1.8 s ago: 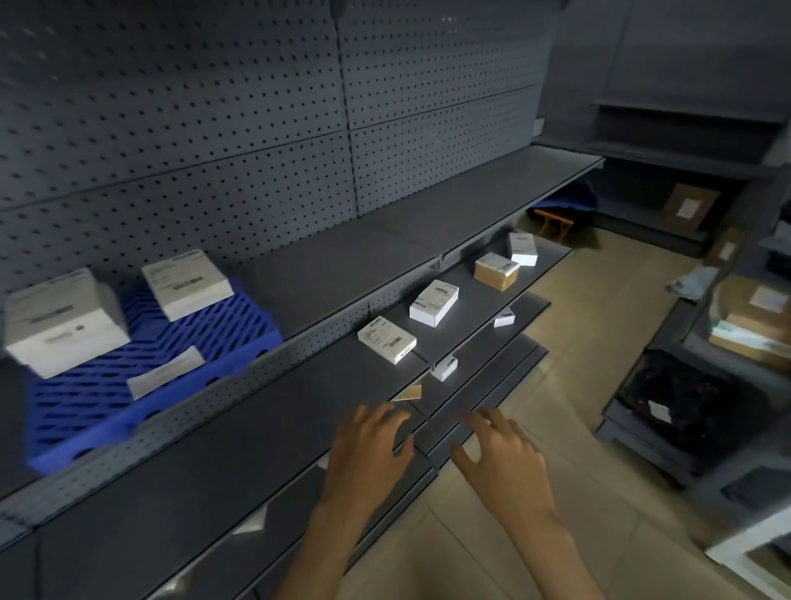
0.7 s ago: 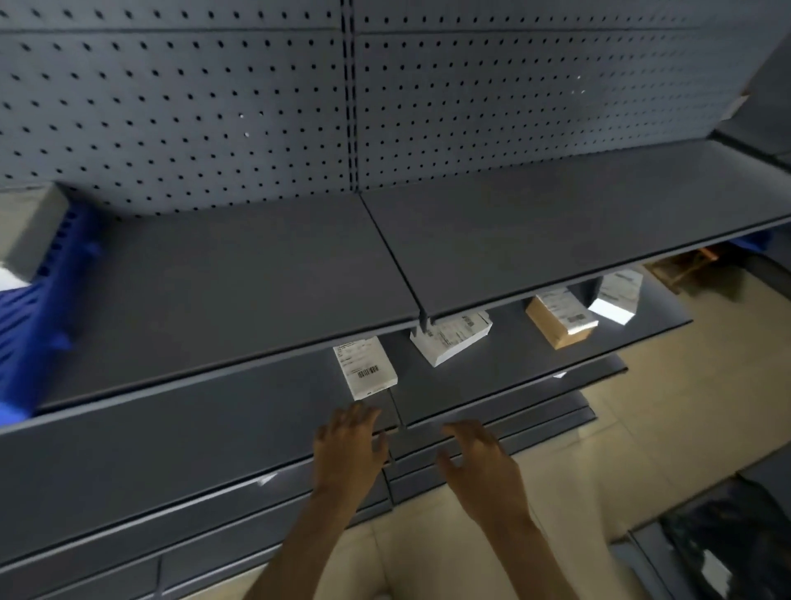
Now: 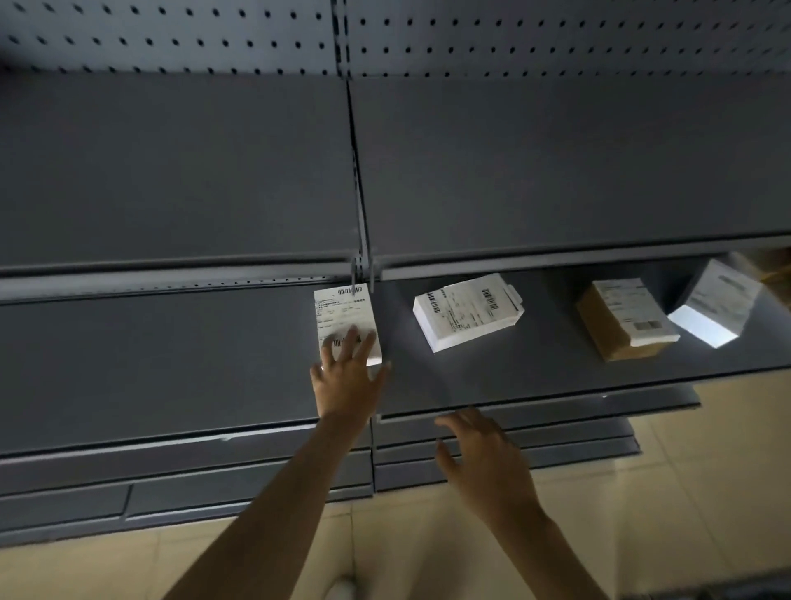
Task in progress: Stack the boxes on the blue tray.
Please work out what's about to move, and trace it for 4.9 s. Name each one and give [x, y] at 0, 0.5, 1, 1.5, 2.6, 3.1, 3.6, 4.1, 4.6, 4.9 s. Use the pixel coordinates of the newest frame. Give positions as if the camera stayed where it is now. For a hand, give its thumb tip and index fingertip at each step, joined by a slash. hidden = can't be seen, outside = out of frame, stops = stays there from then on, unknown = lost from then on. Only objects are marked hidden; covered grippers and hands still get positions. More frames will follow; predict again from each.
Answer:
flat white labeled box: [346, 323] [344, 326] [346, 326] [346, 325] [346, 325] [335, 339] [237, 439] outside hidden hidden
white box with hang tab: [467, 310] [473, 308] [468, 307] [461, 309] [458, 305] [479, 343] [449, 400] outside hidden hidden
left hand: [388, 364]/[371, 334] [381, 357]/[371, 342] [381, 357]/[373, 342] [381, 356]/[372, 337] [382, 351]/[368, 331] [374, 369]/[350, 340] [282, 521]/[252, 458] outside unknown
right hand: [436, 440]/[435, 417] [414, 335]/[420, 288] [443, 368]/[444, 336] [462, 339]/[471, 292] [470, 343]/[473, 298] [485, 383]/[487, 346] [469, 488]/[465, 417] outside unknown

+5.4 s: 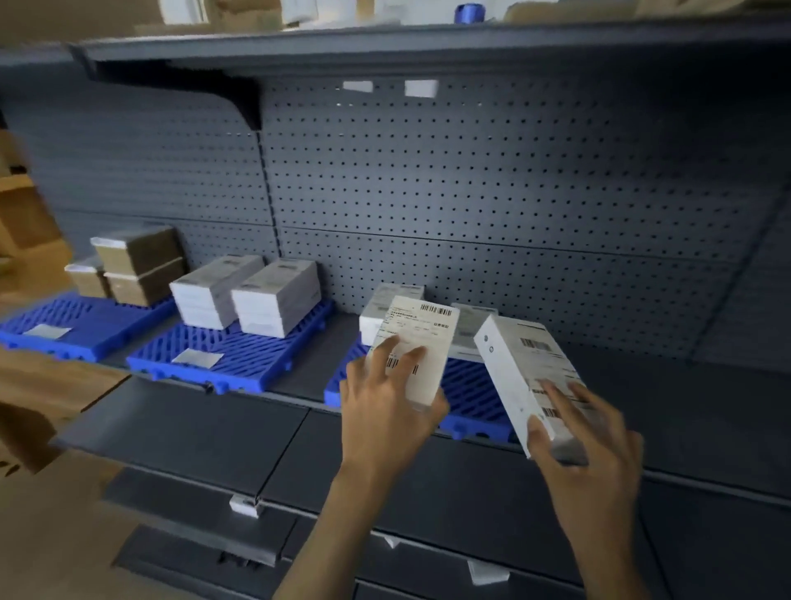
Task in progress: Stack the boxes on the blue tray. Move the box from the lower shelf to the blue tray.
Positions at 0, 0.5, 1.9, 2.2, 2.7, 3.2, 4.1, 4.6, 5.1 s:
flat white labeled box: [413, 348] [469, 318] [478, 320] stops
white box with hang tab: [531, 384] [595, 386] [410, 340] [297, 326] [243, 269] [262, 267] [268, 270] [268, 270] hidden
left hand: [437, 396]/[416, 354] [497, 342]/[473, 315] [321, 373]/[315, 347] [211, 373]/[209, 352] [130, 372]/[134, 345] [154, 323]/[166, 301] [175, 435]/[194, 408] outside/[350, 592] outside
right hand: [528, 423]/[546, 388] [589, 418]/[604, 388] [396, 374]/[411, 338] [269, 360]/[282, 326] [213, 288]/[227, 264] [223, 283]/[250, 263] [224, 487]/[260, 453] outside outside

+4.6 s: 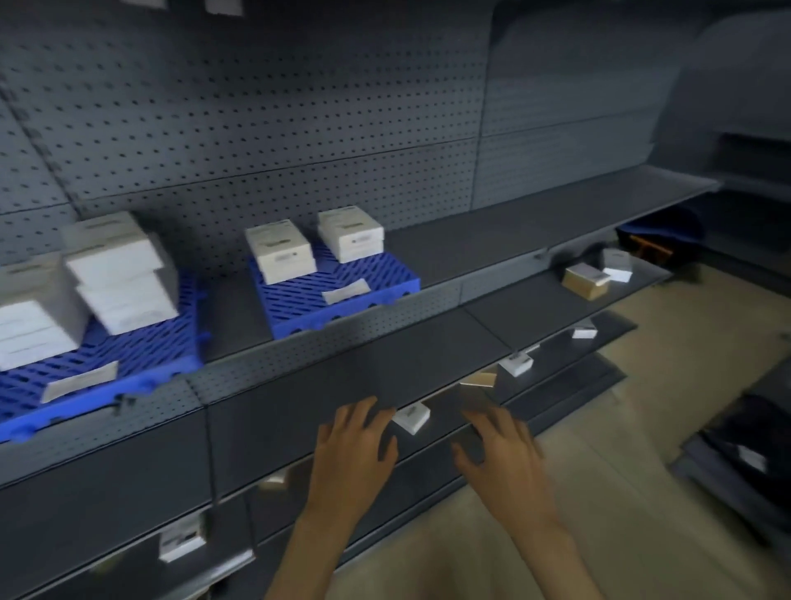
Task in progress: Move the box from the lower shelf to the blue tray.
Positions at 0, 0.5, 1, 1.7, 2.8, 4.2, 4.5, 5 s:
brown box with white label: [586, 281] [586, 281] [586, 281] [586, 281] [586, 281] [585, 291] [586, 291] [610, 285]
long white box with barcodes: [617, 265] [617, 265] [617, 265] [617, 265] [617, 265] [619, 258] [630, 262] [649, 269]
left hand: [394, 442]/[392, 414] [565, 410]/[558, 388] [588, 350]/[583, 339] [639, 305]/[632, 299] [623, 279]/[600, 268] [614, 291]/[595, 279] [615, 293]/[596, 278] [642, 289]/[624, 268]
right hand: [458, 454]/[467, 420] [606, 447]/[613, 425] [630, 365]/[634, 352] [682, 308]/[680, 301] [671, 291]/[665, 287] [607, 270]/[612, 261] [632, 277]/[632, 267] [661, 283]/[653, 270]

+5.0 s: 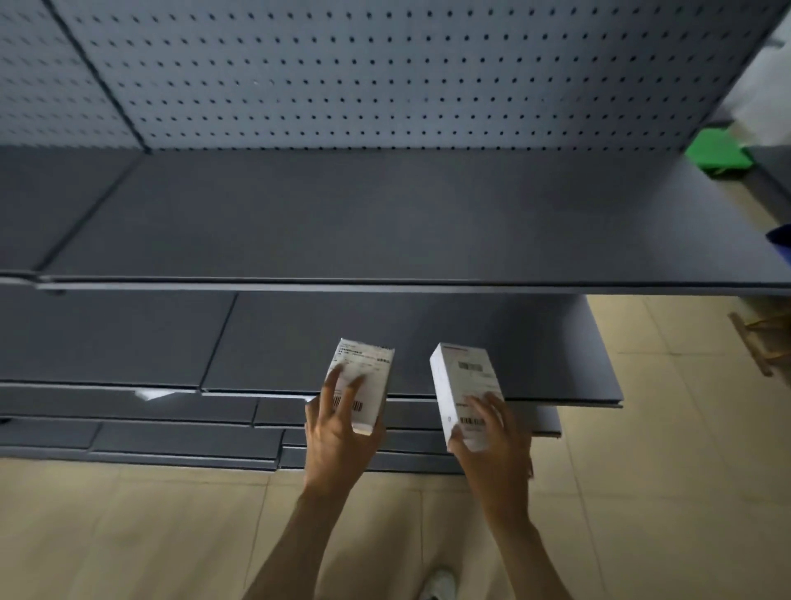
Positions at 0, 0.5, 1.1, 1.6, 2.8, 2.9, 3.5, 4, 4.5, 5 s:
brown box with white label: [358, 384] [132, 452] outside outside outside outside outside outside outside outside
long white box with barcodes: [467, 393] [240, 440] outside outside outside outside outside outside outside outside
left hand: [385, 425]/[365, 373] [151, 511]/[95, 456] outside outside outside outside outside outside outside outside
right hand: [452, 434]/[470, 402] [233, 503]/[251, 451] outside outside outside outside outside outside outside outside

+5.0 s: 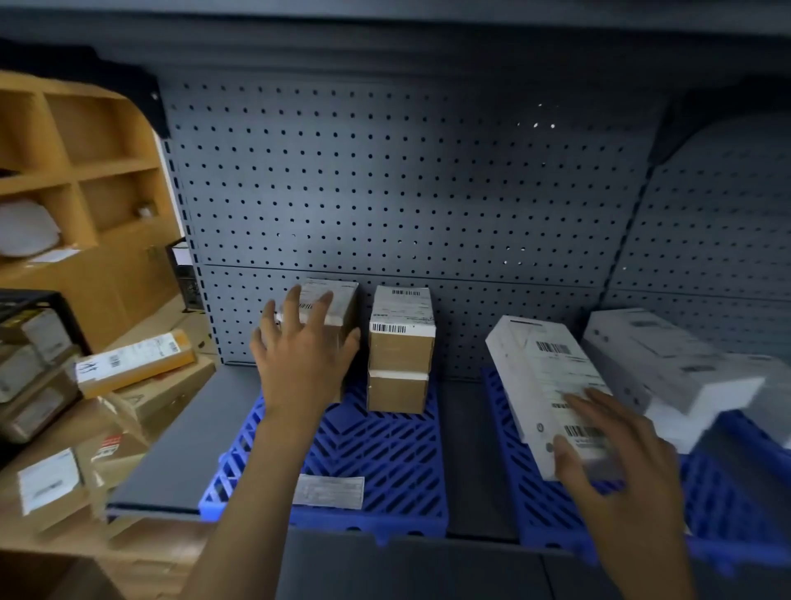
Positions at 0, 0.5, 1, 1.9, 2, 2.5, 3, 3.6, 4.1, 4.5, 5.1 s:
long white box with barcodes: [552, 393] [558, 349] [561, 350] [567, 357] stops
left hand: [355, 336]/[324, 301] [421, 394]/[418, 357] [448, 410]/[439, 376] outside outside outside outside outside outside outside/[393, 582] outside/[401, 595]
right hand: [554, 451]/[563, 404] [550, 377]/[560, 354] [543, 374]/[557, 352] outside outside outside outside outside outside outside outside

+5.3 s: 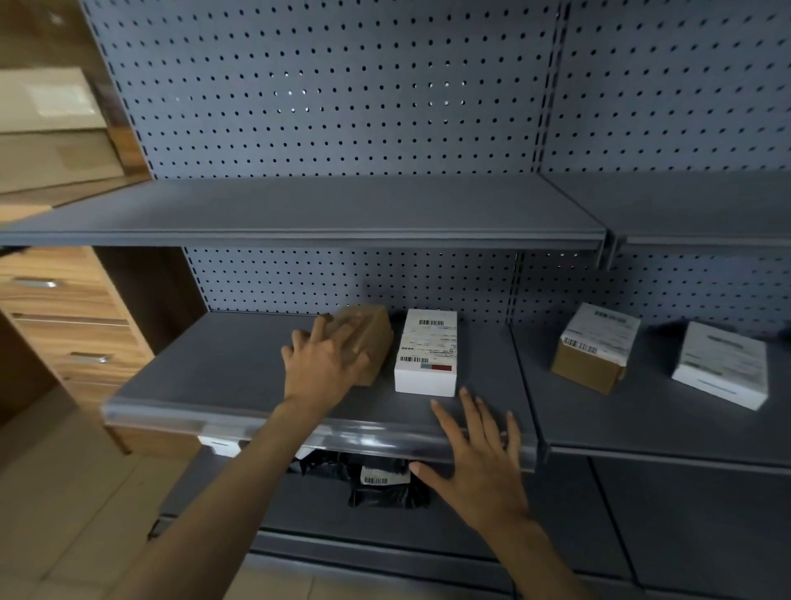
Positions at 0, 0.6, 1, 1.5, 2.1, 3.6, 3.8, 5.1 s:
small brown cardboard box: [361, 343] [347, 341] [323, 344] [314, 353] [303, 349] hidden hidden hidden
left hand: [363, 355]/[353, 322] [331, 343]/[326, 303] [329, 350]/[316, 328] [319, 346]/[315, 338] [332, 365]/[318, 334] unknown
right hand: [413, 462]/[437, 402] [411, 466]/[435, 405] [415, 473]/[436, 398] [411, 467]/[437, 397] [383, 366]/[417, 339] unknown

